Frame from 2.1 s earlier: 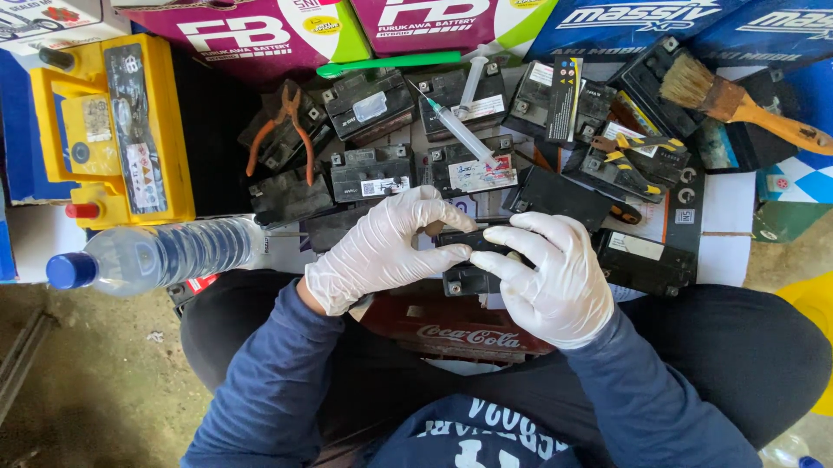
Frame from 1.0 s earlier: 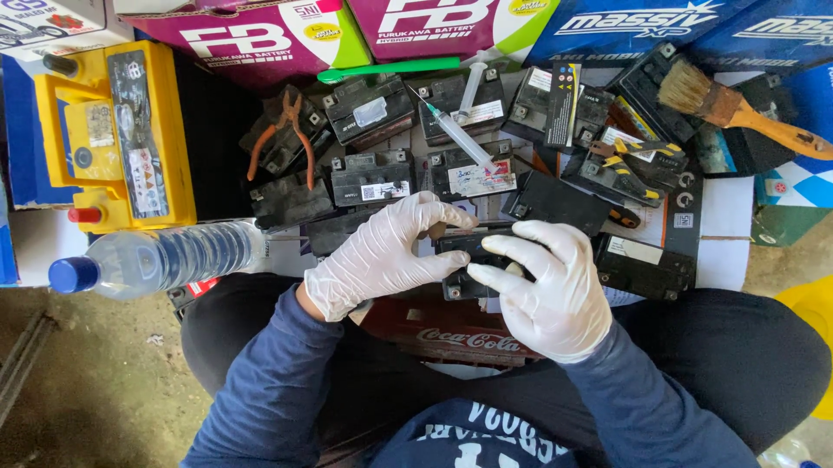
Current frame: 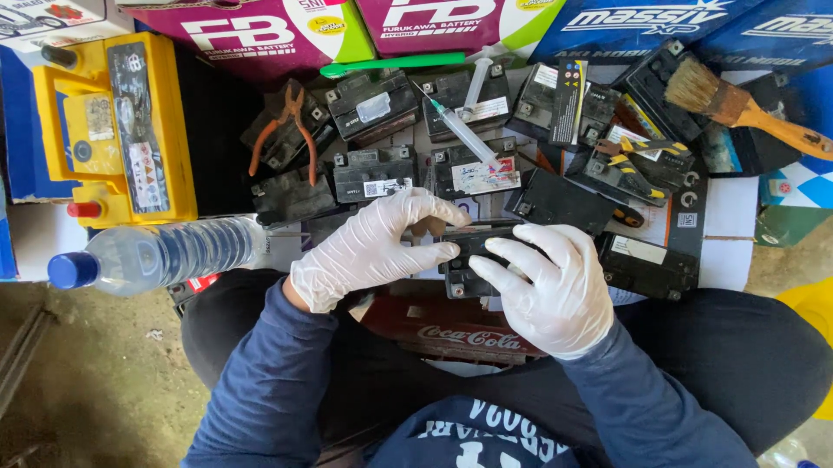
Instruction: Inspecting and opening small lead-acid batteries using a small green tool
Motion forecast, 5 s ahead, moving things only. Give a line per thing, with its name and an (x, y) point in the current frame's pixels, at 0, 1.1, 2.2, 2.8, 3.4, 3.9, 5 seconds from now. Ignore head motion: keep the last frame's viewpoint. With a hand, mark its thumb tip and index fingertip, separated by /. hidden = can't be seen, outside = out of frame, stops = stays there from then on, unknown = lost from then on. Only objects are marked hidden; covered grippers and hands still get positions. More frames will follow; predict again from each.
left hand: (454, 250)/(462, 219) (426, 222)/(440, 196) (368, 184)/(366, 167) (408, 204)/(407, 191) (475, 261)/(475, 244) (486, 260)/(491, 242) (488, 257)/(495, 239)
right hand: (519, 259)/(471, 261) (517, 258)/(469, 262) (489, 327)/(514, 222) (480, 292)/(495, 215) stops

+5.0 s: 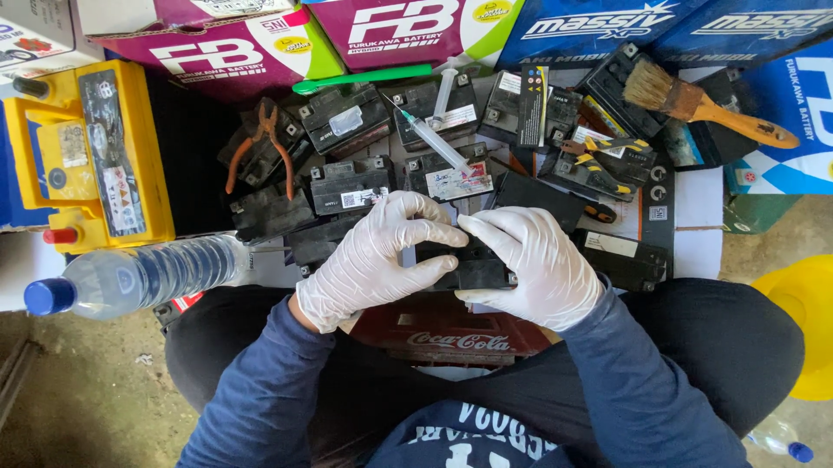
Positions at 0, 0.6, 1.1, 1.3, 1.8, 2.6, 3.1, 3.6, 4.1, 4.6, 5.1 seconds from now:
left hand: (457, 259)/(462, 240) (444, 258)/(448, 252) (457, 265)/(457, 254) (458, 268)/(458, 259) (459, 270)/(455, 263) (349, 200)/(355, 182) (362, 195)/(360, 186) (457, 251)/(457, 240) (478, 261)/(477, 243) (470, 269)/(469, 254) (475, 271)/(477, 260)

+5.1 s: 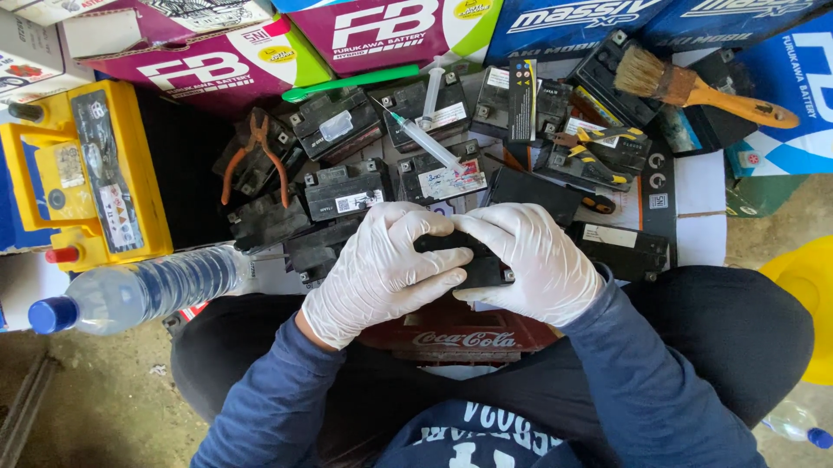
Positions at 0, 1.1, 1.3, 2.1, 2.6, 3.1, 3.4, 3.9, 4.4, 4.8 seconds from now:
left hand: (465, 270)/(467, 259) (354, 207)/(360, 180) (357, 218)/(362, 193) (365, 215)/(370, 187) (385, 212)/(388, 188) (477, 253)/(488, 230) (492, 251)/(500, 214) (470, 266)/(473, 249) (475, 266)/(485, 255) (482, 271)/(490, 253)
right hand: (456, 297)/(459, 219) (456, 294)/(454, 218) (454, 293)/(453, 218) (457, 295)/(453, 220) (454, 294)/(457, 215) (451, 296)/(470, 212) (450, 292)/(474, 220) (465, 304)/(475, 198) stops

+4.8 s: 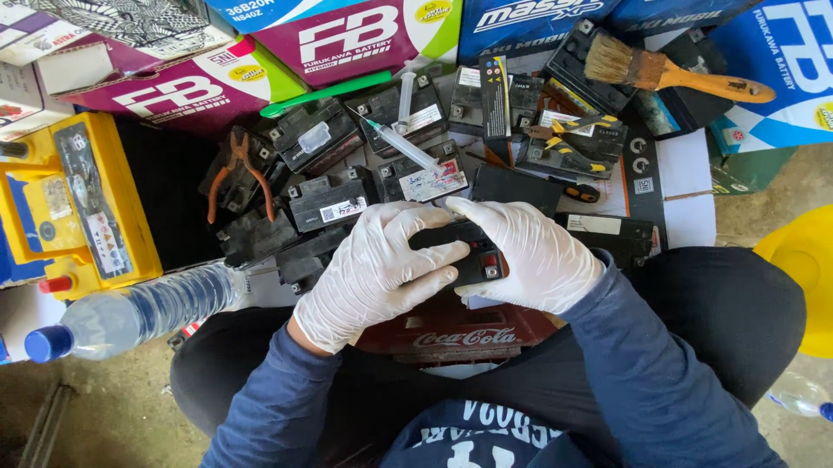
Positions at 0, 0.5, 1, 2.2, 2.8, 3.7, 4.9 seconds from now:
left hand: (458, 269)/(465, 250) (459, 273)/(470, 251) (375, 227)/(378, 186) (451, 249)/(462, 210) (482, 246)/(483, 199) (447, 304)/(431, 189) (446, 299)/(435, 190)
right hand: (450, 296)/(448, 199) (451, 300)/(448, 202) (453, 296)/(445, 205) (446, 293)/(443, 207) (459, 292)/(474, 218) (465, 312)/(452, 217) (475, 282)/(478, 239)

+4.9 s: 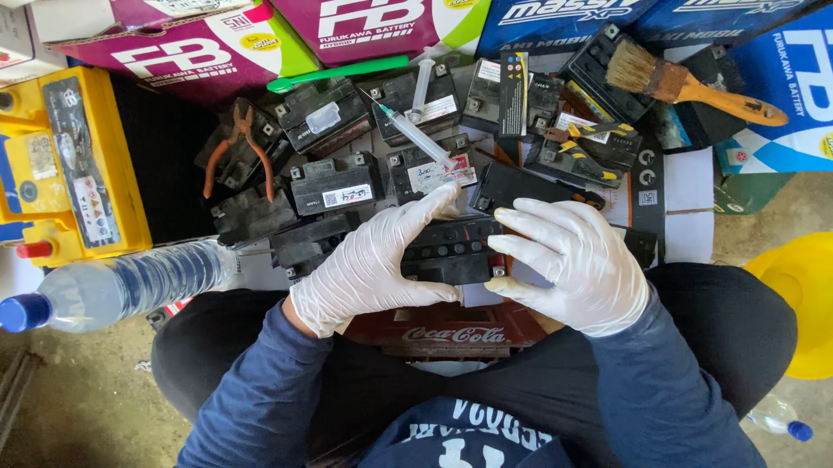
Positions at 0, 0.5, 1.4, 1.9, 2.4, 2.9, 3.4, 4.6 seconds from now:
black battery cover strip with warning label: (513, 94) (513, 94) (513, 94) (513, 94) (513, 94) (513, 94) (512, 89) (501, 170)
left hand: (457, 298)/(456, 186) (457, 297)/(455, 183) (458, 300)/(455, 187) (459, 299)/(458, 187) (403, 260)/(391, 162) (355, 180)/(347, 132) (378, 201)/(389, 158) (410, 224)/(406, 160)
right hand: (486, 283)/(495, 240) (487, 281)/(486, 238) (487, 284)/(497, 241) (487, 281)/(497, 245) (493, 281)/(495, 230) (533, 213)/(526, 183) (501, 153)/(502, 95) (545, 174)/(538, 151)

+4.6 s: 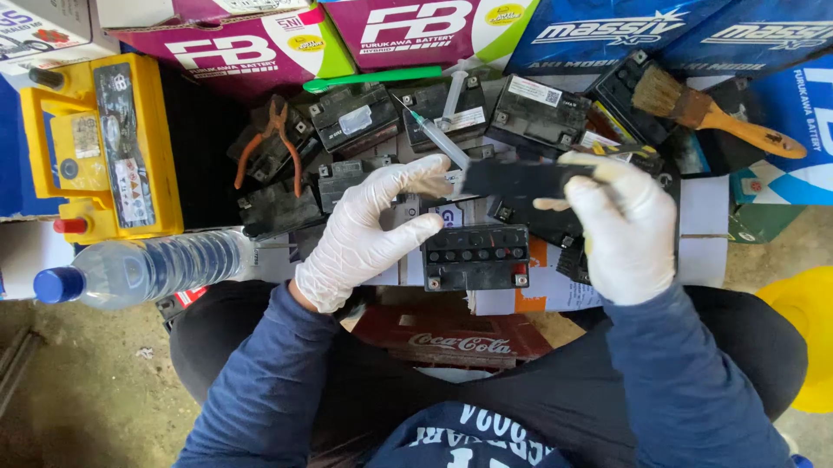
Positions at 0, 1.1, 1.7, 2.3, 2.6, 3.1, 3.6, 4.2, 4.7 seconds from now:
black battery cover strip with warning label: (527, 179) (486, 203) (483, 236) (489, 247) (487, 229) (462, 230) (547, 158) (568, 135) (590, 119)
left hand: (441, 223)/(442, 161) (425, 190)/(423, 155) (445, 204)/(454, 165) (468, 274)/(481, 202) (451, 249)/(461, 220) (413, 220)/(421, 195) (356, 158)/(362, 116) (334, 145)/(334, 101) (303, 130)/(312, 91)
right hand: (572, 185)/(566, 163) (517, 214)/(506, 205) (509, 238)/(499, 186) (493, 255)/(513, 188) (519, 234)/(523, 182) (503, 255)/(498, 212) (595, 176)/(603, 134) (615, 160)/(631, 116) (638, 148)/(657, 106)

